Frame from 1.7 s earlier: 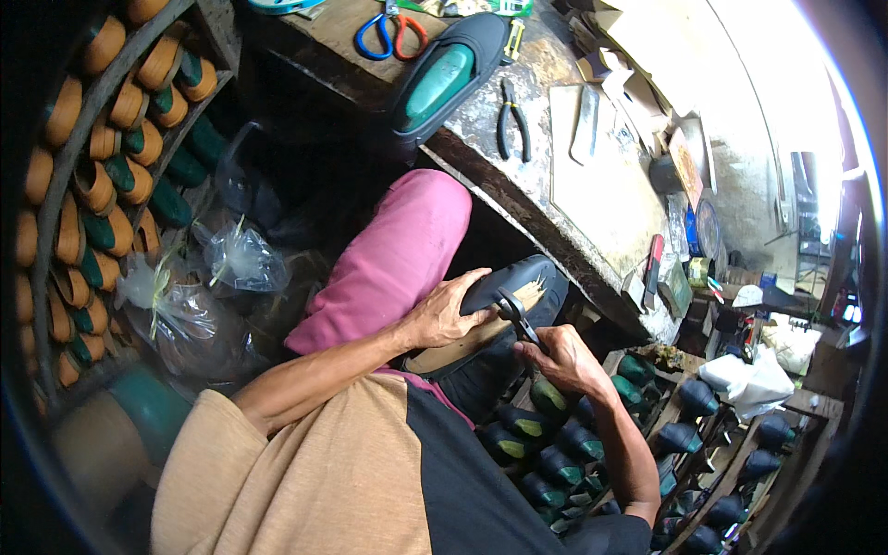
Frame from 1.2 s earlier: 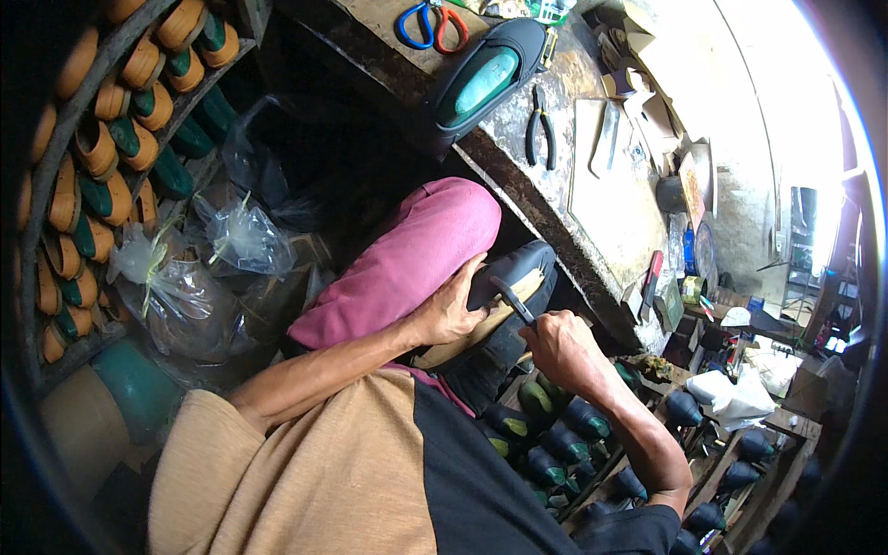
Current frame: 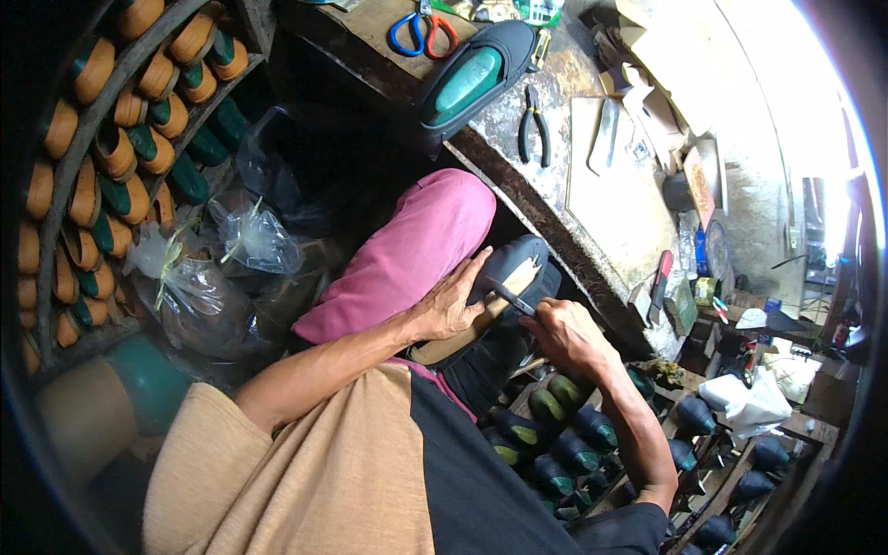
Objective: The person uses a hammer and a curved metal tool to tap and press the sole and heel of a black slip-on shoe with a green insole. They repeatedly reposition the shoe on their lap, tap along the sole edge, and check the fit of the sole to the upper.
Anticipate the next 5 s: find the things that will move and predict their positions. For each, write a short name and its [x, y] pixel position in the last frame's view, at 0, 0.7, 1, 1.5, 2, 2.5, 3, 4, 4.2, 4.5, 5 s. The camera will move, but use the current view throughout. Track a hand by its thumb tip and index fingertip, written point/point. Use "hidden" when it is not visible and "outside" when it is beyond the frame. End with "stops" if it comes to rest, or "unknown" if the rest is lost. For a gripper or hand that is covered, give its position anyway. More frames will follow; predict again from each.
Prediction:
black slip-on shoe on green last: [488, 296] [501, 298] [501, 283] [490, 288] [497, 301] [504, 299] [509, 296] [497, 307] stops
curved metal lasting pliers: [516, 301] [530, 312] [526, 299] [521, 308] [553, 343] [549, 298] [545, 308] [643, 236] [632, 224] [622, 217] [549, 288]
left hand: [480, 304]/[487, 247] [495, 320]/[483, 244] [494, 309]/[489, 241] [495, 283]/[487, 253] [508, 293]/[494, 261] [515, 302]/[501, 267] [524, 304]/[507, 269] [517, 303]/[496, 272] [517, 303]/[497, 272] [517, 303]/[495, 272] [509, 310]/[499, 274]
right hand: [524, 324]/[545, 325] [545, 331]/[564, 320] [535, 308]/[554, 300] [530, 315]/[549, 311] [551, 362]/[559, 366] [558, 320]/[580, 320] [533, 324]/[537, 338] [634, 249]/[638, 246] [627, 241]/[632, 236] [625, 242]/[631, 232] [520, 300]/[517, 304]

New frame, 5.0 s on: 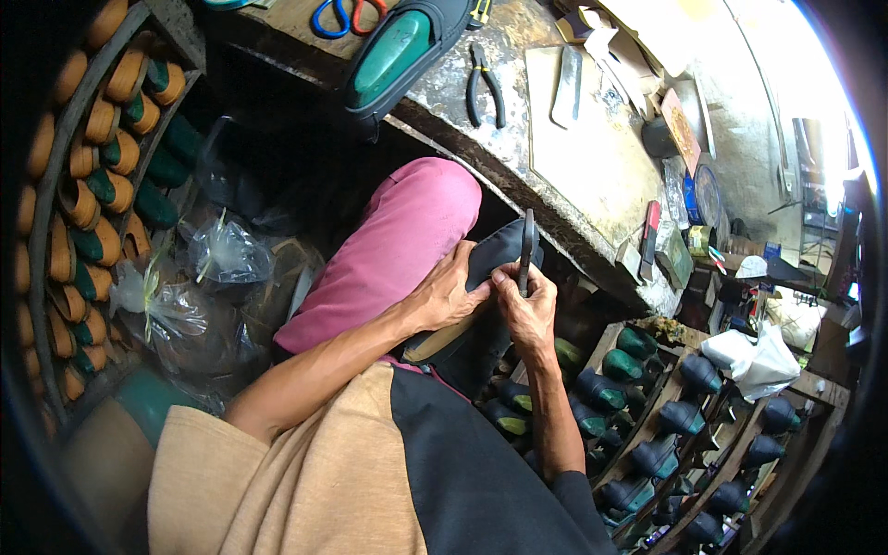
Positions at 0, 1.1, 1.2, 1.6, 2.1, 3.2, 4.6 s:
black slip-on shoe on green last: [479, 277] [470, 288] [473, 290] [475, 280] [470, 272] [467, 247] [465, 276]
curved metal lasting pliers: [526, 257] [524, 286] [559, 299] [496, 300] [591, 243] [612, 232] [610, 232]
left hand: [486, 284]/[472, 247] [491, 284]/[471, 247] [490, 284]/[467, 249] [488, 294]/[471, 248] [485, 285]/[469, 232] [446, 198]/[467, 205] [481, 265]/[469, 243]
right hand: [495, 273]/[493, 277] [503, 323]/[508, 324] [521, 335]/[523, 320] [485, 326]/[491, 322] [574, 259]/[599, 255] [516, 256]/[482, 232] [614, 253]/[592, 258]

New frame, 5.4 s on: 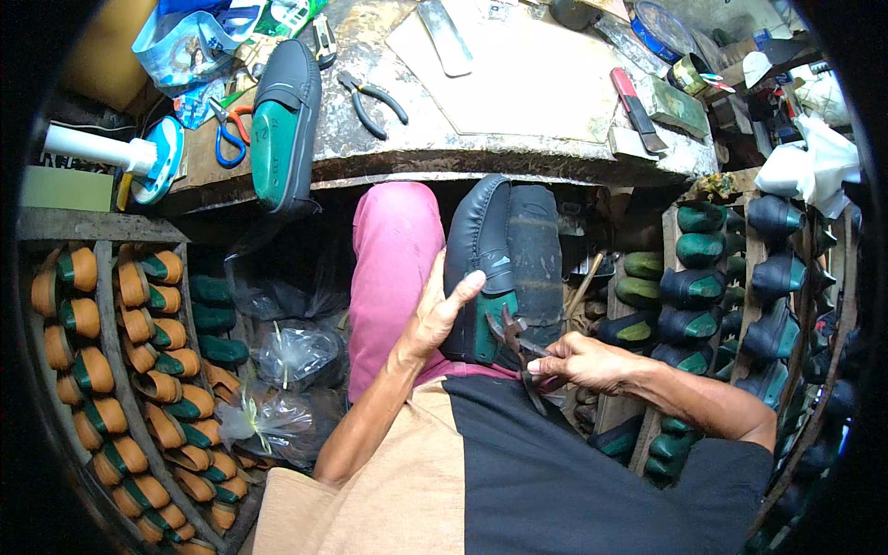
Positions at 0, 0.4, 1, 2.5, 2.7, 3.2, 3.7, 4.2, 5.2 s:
black slip-on shoe on green last: [480, 266] [473, 260] [462, 262] [468, 267] [472, 266] [443, 238] [452, 258] [448, 250] [440, 258]
curved metal lasting pliers: [520, 350] [521, 321] [546, 329] [602, 139] stops
wooden-handled cobbler's hammer: [584, 286] [584, 286] [584, 286] [584, 286] [584, 286] [592, 273] [677, 271] [619, 257] [624, 228]
left hand: [477, 272]/[465, 243] [484, 253]/[460, 243] [473, 253]/[462, 238] [451, 263]/[466, 255] [455, 251]/[478, 255] [484, 251]/[441, 204] [494, 272]/[455, 226] [493, 266]/[454, 227] [459, 289]/[447, 205]
right hand: [523, 366]/[524, 383] [525, 334]/[538, 354] [560, 345]/[584, 364] [588, 255]/[599, 254] [579, 297]/[596, 301] [576, 273]/[572, 283] [629, 284]/[604, 288] [571, 239]/[582, 259] [545, 221]/[571, 229]

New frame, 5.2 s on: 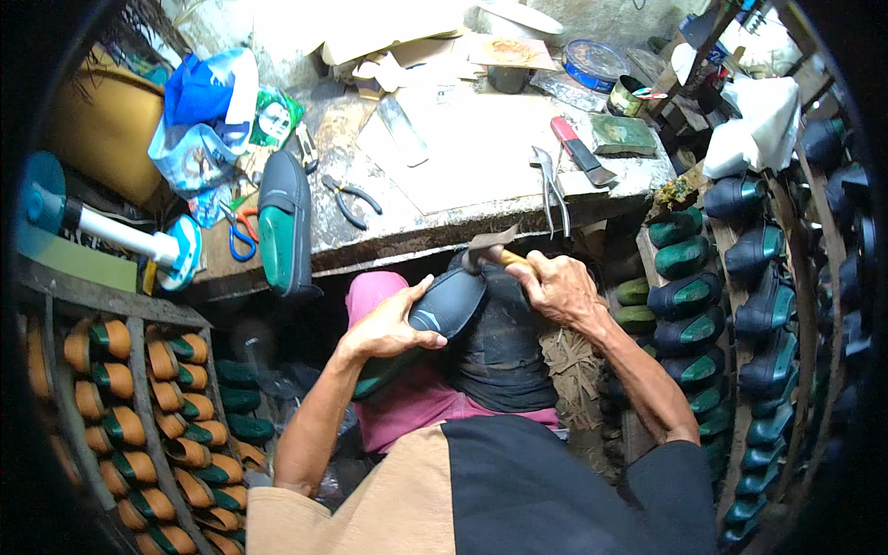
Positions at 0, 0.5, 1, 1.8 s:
wooden-handled cobbler's hammer: [508, 258] [583, 258] [584, 277] [530, 277]
left hand: [446, 345]/[428, 277] [447, 357]/[445, 282] [442, 322]/[426, 299] [420, 268]/[413, 283]
right hand: [508, 273]/[536, 275] [586, 269]/[580, 294] [582, 277]/[562, 312] [528, 285]/[549, 292]

